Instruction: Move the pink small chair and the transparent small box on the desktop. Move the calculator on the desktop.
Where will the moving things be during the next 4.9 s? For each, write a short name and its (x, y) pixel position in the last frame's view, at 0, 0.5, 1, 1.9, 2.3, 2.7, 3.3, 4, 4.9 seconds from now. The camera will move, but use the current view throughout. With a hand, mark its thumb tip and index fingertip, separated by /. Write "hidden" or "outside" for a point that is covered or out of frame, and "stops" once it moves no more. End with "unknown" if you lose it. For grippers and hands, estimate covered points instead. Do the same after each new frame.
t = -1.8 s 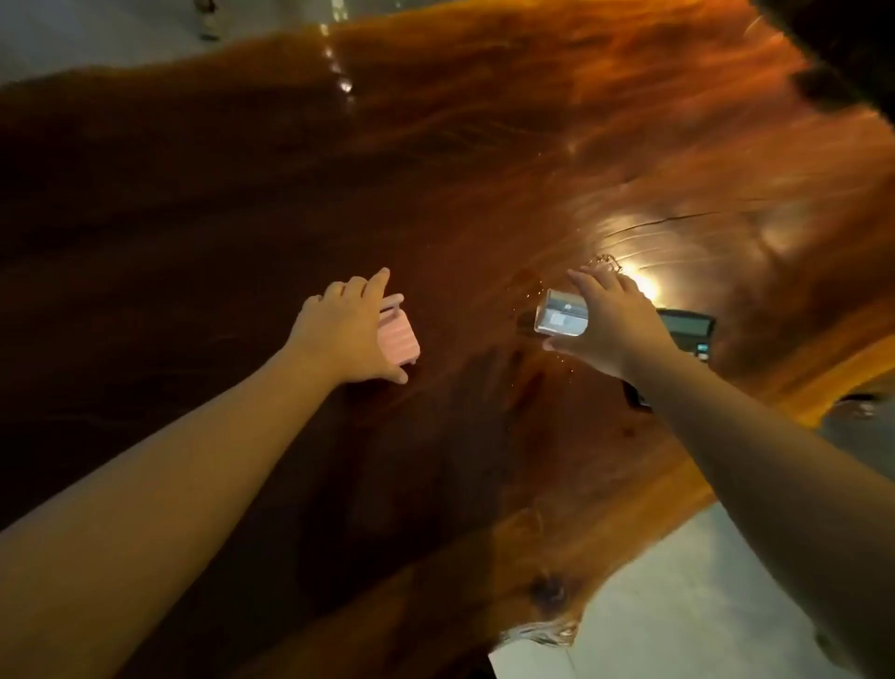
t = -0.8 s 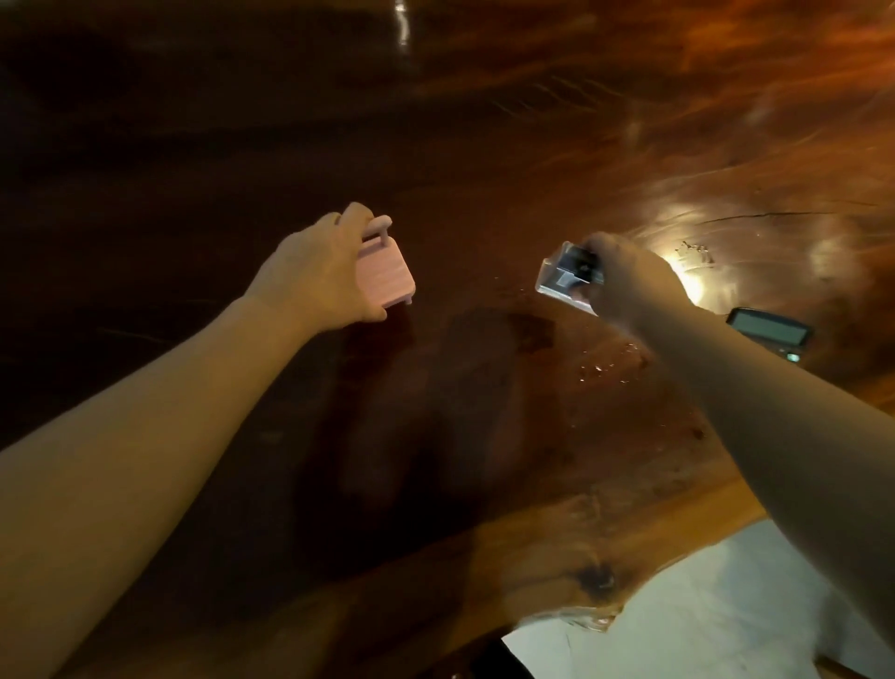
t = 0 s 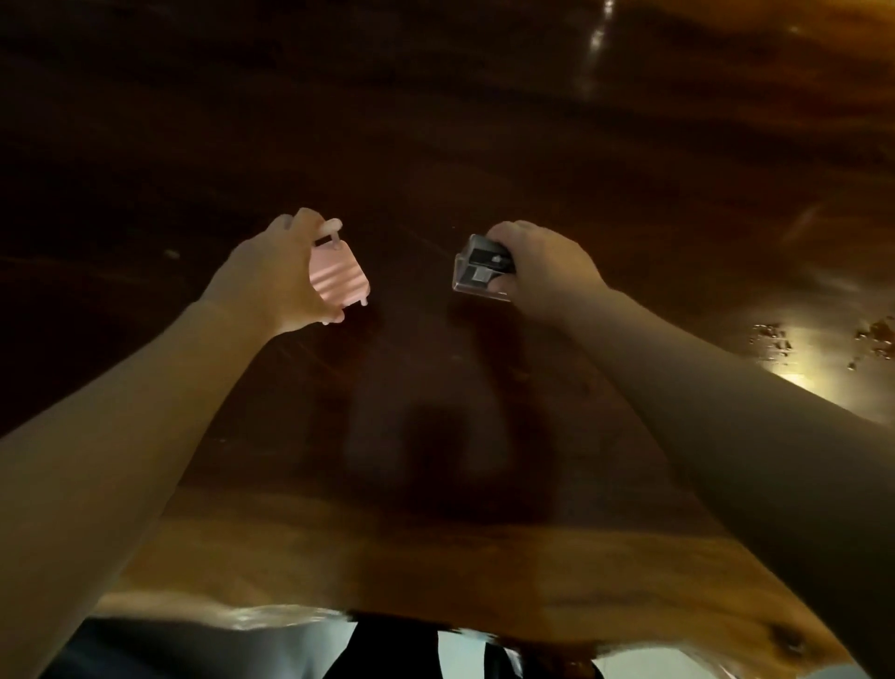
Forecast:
small pink chair: (334, 272) (256, 307) (243, 313) stops
small transparent box: (484, 267) (375, 316) (378, 326) (391, 324) stops
black calculator: outside outside outside outside outside outside (830, 398) (414, 386) (342, 408)
left hand: (345, 325)/(326, 229) (265, 360)/(239, 268) (284, 342)/(210, 226) (751, 458)/(756, 377) (814, 502)/(819, 430) (828, 495)/(822, 424) (684, 456)/(678, 382) (354, 462)/(317, 409) (321, 470)/(286, 426)
right hand: (488, 285)/(485, 245) (379, 328)/(370, 293) (386, 338)/(380, 270) outside outside outside (804, 422)/outside (383, 450)/(441, 360) (322, 475)/(376, 376)

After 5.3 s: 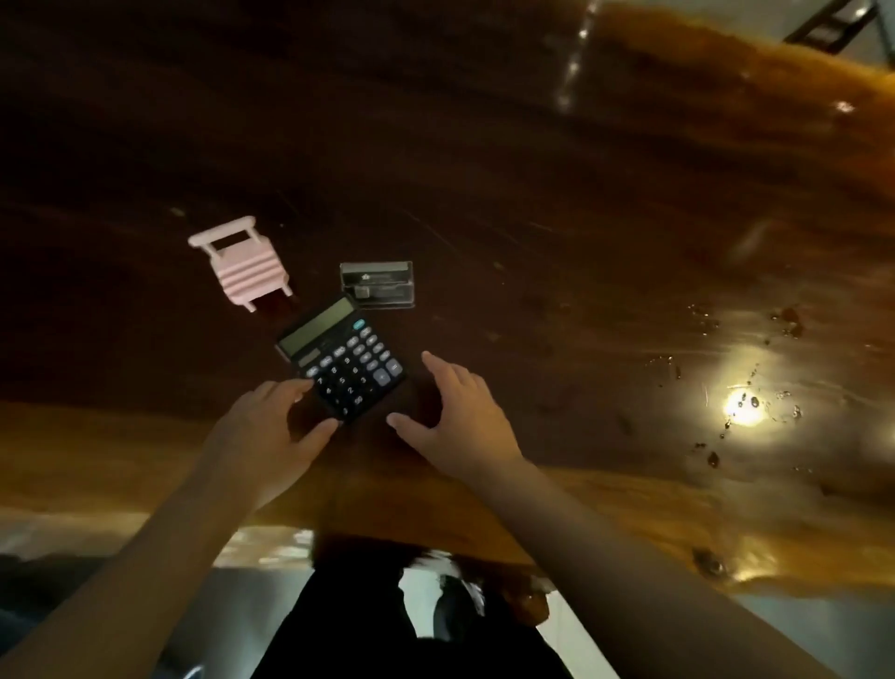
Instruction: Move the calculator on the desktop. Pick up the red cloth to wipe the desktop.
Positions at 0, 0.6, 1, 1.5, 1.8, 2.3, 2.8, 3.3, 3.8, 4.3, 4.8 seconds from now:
red cloth: hidden outside outside outside outside outside outside (428, 612) (697, 479) (656, 465) (638, 449)
left hand: (332, 420)/(309, 377) outside unknown
right hand: (392, 414)/(426, 350) outside/(179, 595) outside outside outside outside outside (502, 677)/(499, 672) (804, 521)/(819, 537) (705, 518)/(715, 497) (625, 450)/(641, 410)

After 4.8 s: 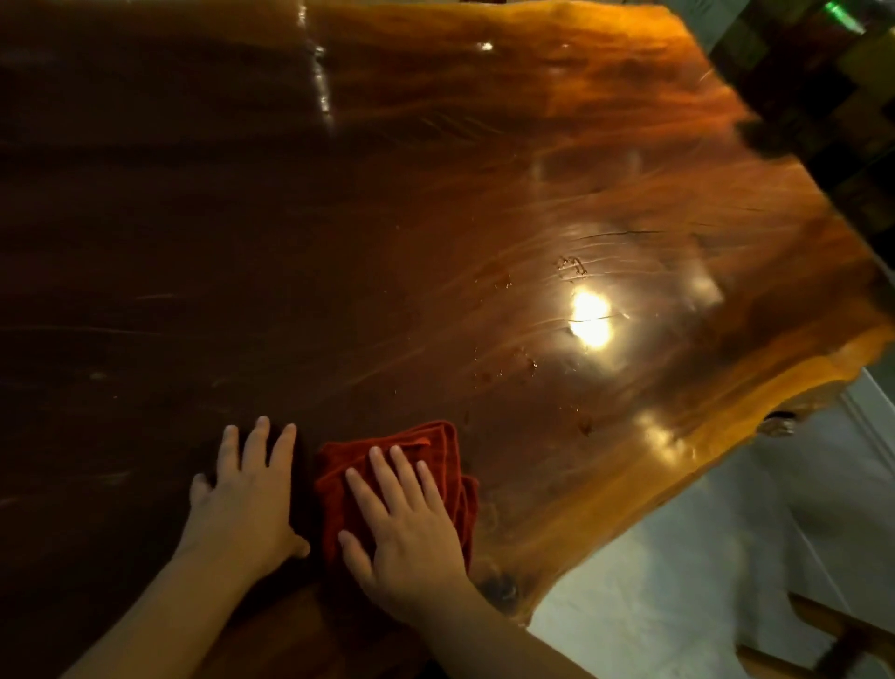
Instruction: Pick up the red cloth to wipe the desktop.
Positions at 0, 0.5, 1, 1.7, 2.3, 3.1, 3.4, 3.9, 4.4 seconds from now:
red cloth: (396, 493) (352, 480) (537, 429) (553, 400) (254, 403) (464, 301) (548, 296) (711, 354) (623, 338)
left hand: (315, 543)/(287, 413) (293, 532)/(275, 412) (325, 524)/(270, 393) (319, 485)/(269, 371) (207, 473)/(136, 374) (416, 392)/(360, 299) (492, 366)/(450, 285) (503, 371)/(469, 288) (460, 394)/(422, 310)
right hand: (343, 530)/(352, 465) (303, 534)/(289, 473) (504, 437)/(510, 392) (512, 388)/(533, 358) (183, 438)/(188, 384) (435, 296)/(435, 266) (526, 280)/(531, 254) (689, 326)/(702, 316) (590, 316)/(604, 294)

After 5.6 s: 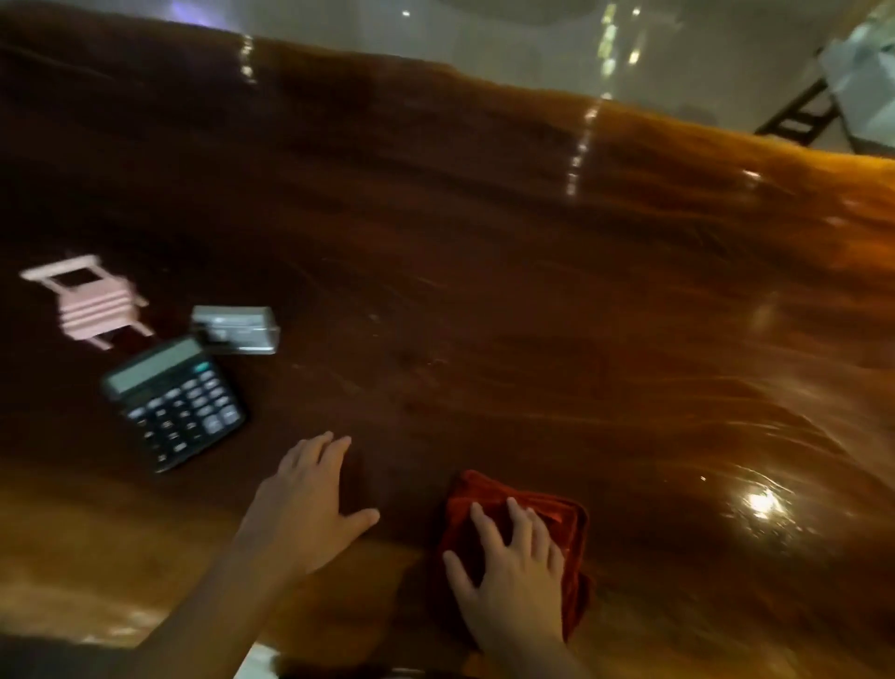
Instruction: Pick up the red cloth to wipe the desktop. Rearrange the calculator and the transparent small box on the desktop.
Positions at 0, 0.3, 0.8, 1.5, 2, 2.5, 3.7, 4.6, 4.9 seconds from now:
small transparent box: (235, 329) (235, 329) (235, 329) (269, 332) (465, 352) (738, 452) outside stops
black calculator: (173, 403) (173, 403) (173, 403) (198, 388) (358, 373) (623, 394) (806, 487) stops
left hand: (382, 509)/(347, 427) (251, 456)/(179, 406) (206, 378)/(92, 355) (250, 386)/(130, 336) (410, 380)/(334, 302) (694, 449)/(646, 328) (876, 544)/(854, 430) (480, 368)/(438, 291) (294, 342)/(226, 284)
right hand: (445, 551)/(472, 500) (384, 482)/(408, 443) (262, 358)/(261, 316) (282, 338)/(276, 313) (483, 365)/(493, 335) (767, 479)/(785, 454) outside (556, 404)/(586, 358) (395, 376)/(415, 328)

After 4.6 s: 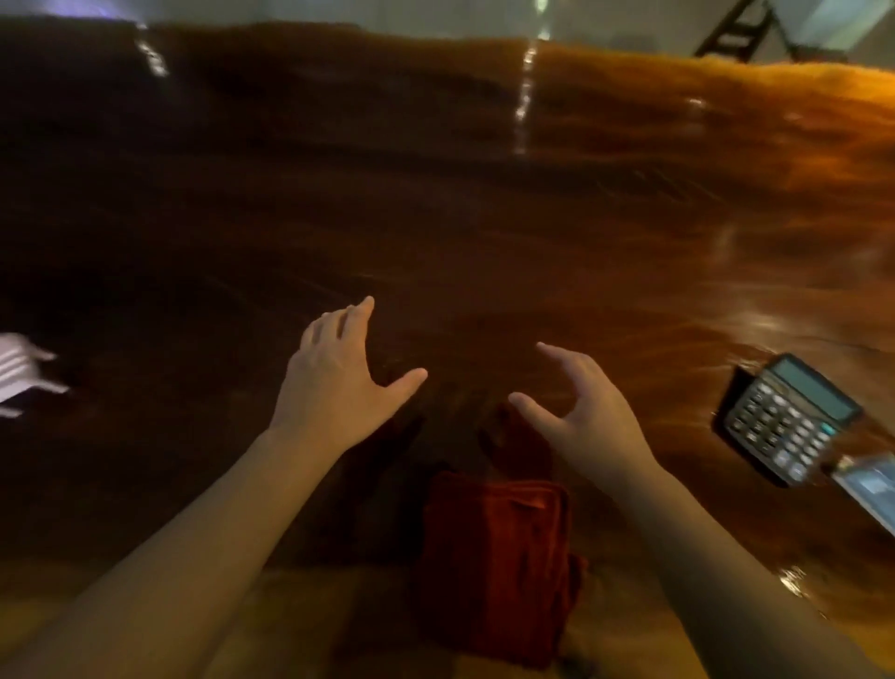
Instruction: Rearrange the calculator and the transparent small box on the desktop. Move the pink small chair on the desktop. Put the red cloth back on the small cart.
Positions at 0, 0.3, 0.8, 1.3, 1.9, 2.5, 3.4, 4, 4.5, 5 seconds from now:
small pink chair: (17, 368) (17, 368) (12, 361) (42, 335) (433, 295) (703, 317) (729, 327) stops
red cloth: (496, 566) (496, 566) (496, 566) (496, 566) (496, 566) (496, 566) (496, 566) (490, 558) (494, 556) (446, 557)
left hand: (425, 371)/(366, 293) (212, 381)/(116, 329) (44, 365)/outside (64, 350)/outside (471, 331)/(395, 239) (725, 358)/(697, 256) (678, 376)/(631, 301) (486, 492)/(446, 437) (466, 524)/(450, 523) (387, 542)/(393, 521)
right hand: (512, 396)/(538, 338) (335, 396)/(349, 338) (219, 465)/(219, 393) (243, 453)/(245, 384) (563, 459)/(621, 407) (705, 532)/(778, 500) (696, 538)/(762, 501) (562, 526)/(578, 506) (525, 533)/(547, 536) (500, 576)/(486, 582)

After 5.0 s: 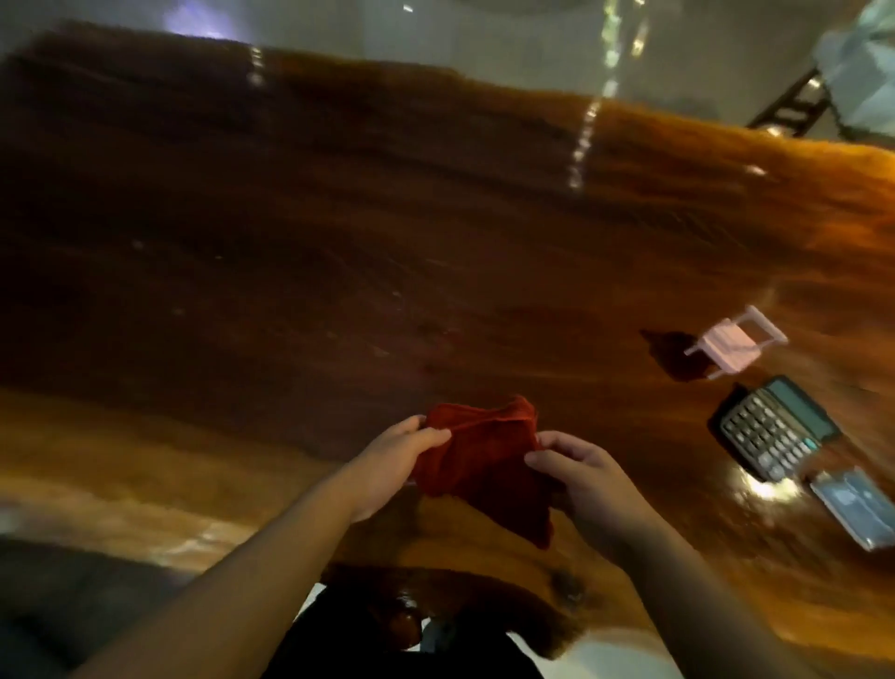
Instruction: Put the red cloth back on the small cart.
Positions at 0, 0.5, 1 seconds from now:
red cloth: (484, 462) (217, 604) outside
left hand: (449, 432)/(450, 428) (160, 651)/(216, 572) outside
right hand: (529, 454)/(519, 456) (225, 558)/(210, 537) outside

